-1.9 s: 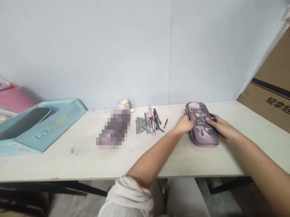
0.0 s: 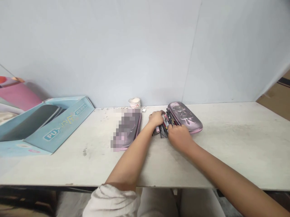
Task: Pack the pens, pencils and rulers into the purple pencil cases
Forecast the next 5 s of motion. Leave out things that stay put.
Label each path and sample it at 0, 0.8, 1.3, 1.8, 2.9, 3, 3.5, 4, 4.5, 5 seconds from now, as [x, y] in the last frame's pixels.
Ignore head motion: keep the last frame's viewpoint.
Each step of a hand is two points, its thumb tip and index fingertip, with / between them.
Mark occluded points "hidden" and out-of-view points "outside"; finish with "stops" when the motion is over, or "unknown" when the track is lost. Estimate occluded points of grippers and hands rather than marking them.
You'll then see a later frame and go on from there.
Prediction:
slim pale pink pen: hidden [173, 118] [175, 121] [176, 120] [176, 120] [184, 114] [180, 117] [176, 117] [173, 119] [174, 119]
left hand: [161, 118]/[165, 114] [171, 120]/[169, 121] [169, 122]/[168, 128] [169, 123]/[168, 126] [165, 121]/[162, 129] [161, 120]/[160, 125] [160, 118]/[161, 116] [165, 118]/[166, 119] [167, 122]/[168, 120] [165, 122]/[166, 120]
right hand: [173, 132]/[172, 131] [183, 114]/[182, 119] [184, 121]/[180, 119] [186, 118]/[184, 119] [186, 120]/[182, 120] [189, 118]/[186, 115] [186, 119]/[183, 117] [186, 119]/[182, 118] [185, 118]/[184, 121] [183, 121]/[183, 119]

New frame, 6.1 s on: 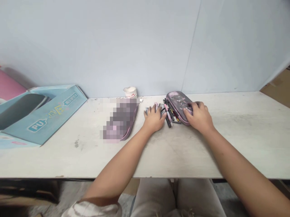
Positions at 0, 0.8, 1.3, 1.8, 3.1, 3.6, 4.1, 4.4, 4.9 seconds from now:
purple embossed pencil case: [121, 119] [121, 121] [117, 137] [159, 155] [186, 102] [253, 109] [248, 111] [235, 114] outside
thick pink highlighter: hidden hidden hidden hidden hidden hidden [259, 115] [259, 115] outside
bunch of dark pens and pencils: hidden hidden hidden hidden hidden hidden [246, 121] [246, 121] outside
left hand: [166, 113]/[162, 107] [123, 110]/[116, 111] [120, 122]/[131, 118] [174, 150]/[174, 143] [168, 95]/[179, 92] [245, 98]/[218, 101] [233, 95]/[230, 100] [244, 109]/[230, 97] unknown
right hand: [185, 109]/[189, 104] [127, 125]/[132, 118] [140, 99]/[139, 101] [187, 136]/[191, 137] [229, 116]/[217, 115] [284, 115]/[263, 100] [269, 115]/[261, 104] [260, 121]/[257, 110] outside

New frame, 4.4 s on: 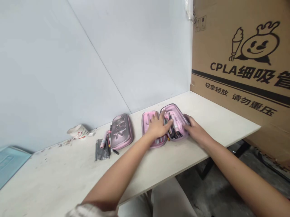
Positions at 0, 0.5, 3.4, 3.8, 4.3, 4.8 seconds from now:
purple embossed pencil case: [166, 125] [172, 103] hidden [136, 109] [188, 145] [207, 117]
thick pink highlighter: [176, 122] [175, 104] hidden hidden hidden [134, 126]
bunch of dark pens and pencils: [172, 128] [173, 112] hidden hidden [155, 122] [155, 122]
right hand: [183, 125]/[183, 114] [186, 107]/[180, 89] [159, 111]/[151, 112] [148, 130]/[150, 138] [206, 110]/[205, 114] [211, 116]/[211, 109]

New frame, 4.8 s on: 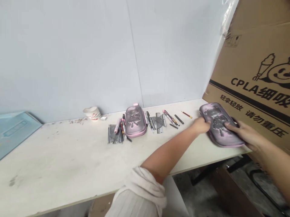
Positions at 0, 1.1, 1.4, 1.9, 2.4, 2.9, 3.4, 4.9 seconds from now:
purple embossed pencil case: [221, 124] [183, 110] stops
thick pink highlighter: [146, 118] [147, 111] [147, 109] [154, 109] [157, 122] hidden hidden hidden
slim pale pink pen: [168, 117] [168, 117] [168, 117] [168, 117] [168, 117] [171, 109] [171, 115] [172, 117]
bunch of dark pens and pencils: [174, 119] [174, 119] [174, 119] [174, 119] [168, 120] [172, 121] stops
right hand: [224, 124]/[224, 118] [146, 125]/[145, 121] [154, 114]/[153, 111] [159, 123]/[161, 127] [170, 119]/[172, 119] [175, 108]/[177, 112] [180, 116]/[177, 114] [178, 115]/[178, 118]

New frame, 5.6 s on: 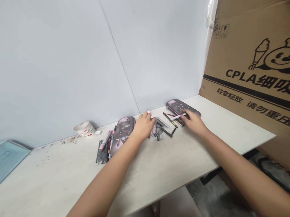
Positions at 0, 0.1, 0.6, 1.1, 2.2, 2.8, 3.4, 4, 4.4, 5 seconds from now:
purple embossed pencil case: [122, 134] [122, 134] [122, 134] [122, 134] [122, 134] [122, 134] [129, 132] [112, 128] [112, 133] [112, 134]
slim pale pink pen: [178, 116] [179, 116] [173, 123] [169, 124] hidden hidden hidden hidden hidden hidden
bunch of dark pens and pencils: [173, 123] [173, 123] [173, 123] [173, 123] [170, 126] [158, 133] [141, 153] stops
left hand: [153, 123]/[154, 122] [153, 121]/[155, 121] [167, 126]/[168, 131] [161, 128]/[163, 126] [167, 119]/[160, 115] [147, 138]/[143, 128] [127, 141]/[119, 130] [111, 142]/[106, 130] [114, 142]/[113, 131] [118, 142]/[120, 131]
right hand: [182, 116]/[180, 115] [183, 116]/[180, 115] [180, 119]/[180, 124] [178, 123]/[176, 125] [179, 118]/[178, 112] [155, 135]/[152, 132] [134, 135]/[140, 126] [137, 134]/[137, 125] [126, 142]/[133, 136] [135, 138]/[136, 135]

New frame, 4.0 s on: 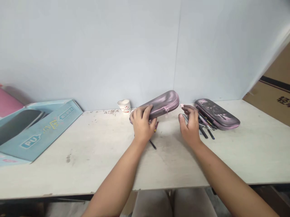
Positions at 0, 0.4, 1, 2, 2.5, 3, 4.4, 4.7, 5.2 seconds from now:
purple embossed pencil case: [155, 106] [153, 110] [154, 111] [159, 111] [168, 115] [162, 101] [145, 103] [164, 108] [148, 105]
left hand: [154, 118]/[152, 106] [155, 119]/[156, 109] [160, 120]/[163, 110] [154, 120]/[158, 109] [159, 123]/[163, 112] [158, 114]/[150, 103] [139, 108]/[140, 106] [159, 117]/[154, 112] [145, 113]/[146, 112]
right hand: [182, 116]/[182, 109] [169, 121]/[175, 118] [177, 120]/[176, 118] [188, 116]/[187, 116] [192, 114]/[190, 115] [189, 116]/[189, 111] [178, 120]/[176, 120] [197, 113]/[196, 112] [175, 122]/[175, 123]

